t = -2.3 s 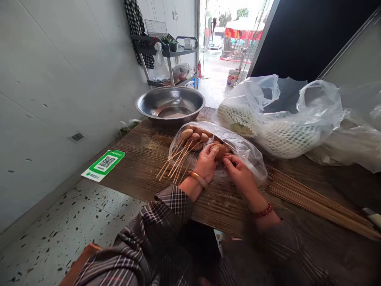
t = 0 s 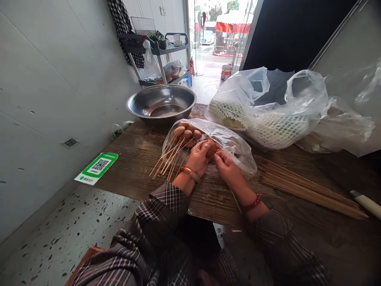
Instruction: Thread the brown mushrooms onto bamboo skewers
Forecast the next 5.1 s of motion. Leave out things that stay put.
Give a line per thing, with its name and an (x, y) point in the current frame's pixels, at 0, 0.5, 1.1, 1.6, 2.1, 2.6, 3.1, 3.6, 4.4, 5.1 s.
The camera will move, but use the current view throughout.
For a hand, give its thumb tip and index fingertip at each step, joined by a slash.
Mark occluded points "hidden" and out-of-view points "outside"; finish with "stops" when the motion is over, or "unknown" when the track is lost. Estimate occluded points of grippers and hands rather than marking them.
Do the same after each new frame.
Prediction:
bamboo skewer: hidden hidden (235, 189) (221, 175) (226, 182) (226, 182) (226, 183) (223, 185) (216, 190) (233, 185)
bamboo skewer: hidden hidden hidden hidden hidden hidden hidden (235, 137) (240, 144) (225, 164)
left hand: (215, 141)/(213, 143) (215, 142)/(213, 142) (213, 140)/(212, 139) (208, 139)/(204, 139) (208, 142)/(206, 141) (207, 142)/(205, 142) (207, 142)/(205, 142) (207, 141)/(206, 140) (206, 143)/(207, 141) (207, 139)/(210, 140)

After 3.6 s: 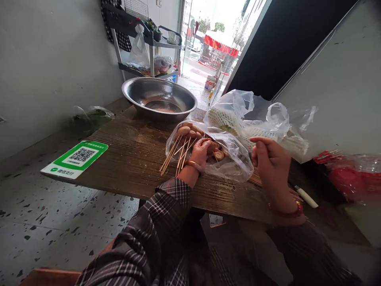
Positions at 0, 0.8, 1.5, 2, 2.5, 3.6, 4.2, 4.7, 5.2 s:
bamboo skewer: (223, 180) (219, 183) (234, 179) (223, 178) (226, 176) (213, 154) (212, 154) hidden hidden
bamboo skewer: (248, 140) (232, 148) (228, 162) (237, 209) (235, 199) hidden hidden hidden hidden
left hand: (212, 142)/(210, 141) (213, 143)/(212, 142) (214, 140)/(216, 141) (208, 138)/(214, 139) (208, 137)/(214, 135) (203, 138)/(210, 136) (203, 140)/(210, 137) (206, 142)/(212, 140) (210, 144)/(217, 142)
right hand: (258, 143)/(249, 142) (237, 158)/(233, 151) (231, 166)/(227, 164) (213, 161)/(209, 165) (215, 157)/(210, 162) (215, 161)/(210, 158) (214, 162)/(208, 159) (215, 159)/(211, 159) (217, 158)/(214, 160)

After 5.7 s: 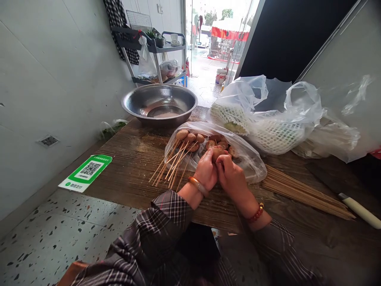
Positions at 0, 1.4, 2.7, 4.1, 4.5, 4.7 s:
brown mushroom: (218, 153) (214, 148) (216, 151) (233, 144) (226, 145) (228, 143)
bamboo skewer: hidden (220, 193) (221, 195) (237, 155) (234, 158) (233, 159)
left hand: (212, 149)/(221, 148) (212, 142)/(215, 142) (214, 142)/(218, 144) (210, 142)/(212, 141) (213, 159)/(207, 157) (214, 161)/(213, 154)
right hand: (218, 162)/(216, 164) (209, 175)/(208, 182) (211, 170)/(211, 177) (232, 158)/(231, 164) (231, 159)/(227, 164) (232, 158)/(226, 161)

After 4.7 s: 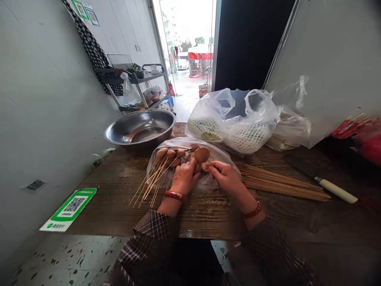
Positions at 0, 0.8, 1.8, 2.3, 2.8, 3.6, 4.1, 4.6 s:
brown mushroom: (202, 154) (196, 167) (196, 169) (195, 169) (195, 167) (188, 170) stops
bamboo skewer: (210, 168) (205, 175) hidden hidden hidden (197, 181) stops
left hand: (197, 173)/(196, 167) (180, 152)/(180, 152) (177, 152)/(179, 151) (180, 153)/(181, 153) (183, 154)/(185, 153) (177, 152)/(180, 153) stops
right hand: (207, 167)/(204, 171) (201, 180)/(199, 183) (200, 181)/(200, 187) (196, 180)/(197, 186) (195, 178)/(197, 184) (192, 183)/(194, 190) (192, 182)/(196, 192) (189, 182)/(195, 191)

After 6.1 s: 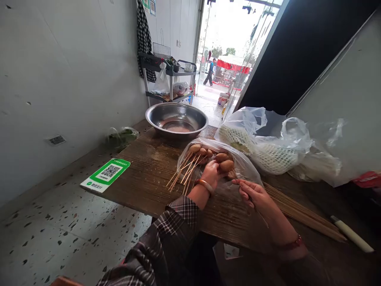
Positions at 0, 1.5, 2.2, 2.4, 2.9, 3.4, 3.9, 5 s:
brown mushroom: (226, 165) (209, 149) (215, 146) (215, 146) (215, 146) (215, 146) (215, 146) hidden
brown mushroom: (222, 157) (209, 144) (216, 142) (216, 142) (216, 142) (216, 142) (216, 142) hidden
bamboo skewer: (253, 203) (202, 168) (205, 166) stops
bamboo skewer: (248, 204) (200, 166) (204, 165) stops
bamboo skewer: hidden hidden hidden hidden hidden (271, 154) hidden (229, 169)
right hand: (238, 182)/(232, 185) (211, 153)/(213, 160) (277, 183)/(273, 182) (278, 186)/(274, 185) (275, 179)/(273, 180) (271, 161)/(262, 159) (238, 166)/(233, 166) (233, 176)/(227, 172)

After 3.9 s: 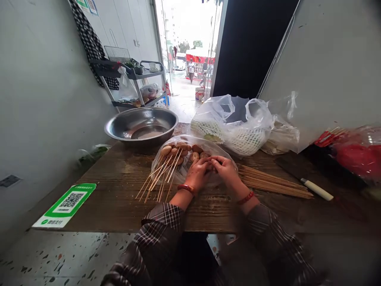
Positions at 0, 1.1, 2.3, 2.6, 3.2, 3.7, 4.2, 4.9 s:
brown mushroom: (205, 158) (195, 157) (201, 159) (200, 160) (196, 159) (200, 162) stops
left hand: (210, 172)/(214, 167) (192, 155)/(191, 154) (202, 157)/(199, 153) (199, 155)/(198, 153) (198, 154)/(197, 153) (202, 157)/(202, 156) (204, 158)/(204, 157) (202, 155)/(203, 156)
right hand: (210, 160)/(207, 160) (207, 171)/(201, 169) (207, 169)/(204, 175) (207, 169)/(204, 174) (206, 172)/(201, 174) (206, 172)/(202, 175) (206, 170)/(207, 178) (204, 170)/(202, 176)

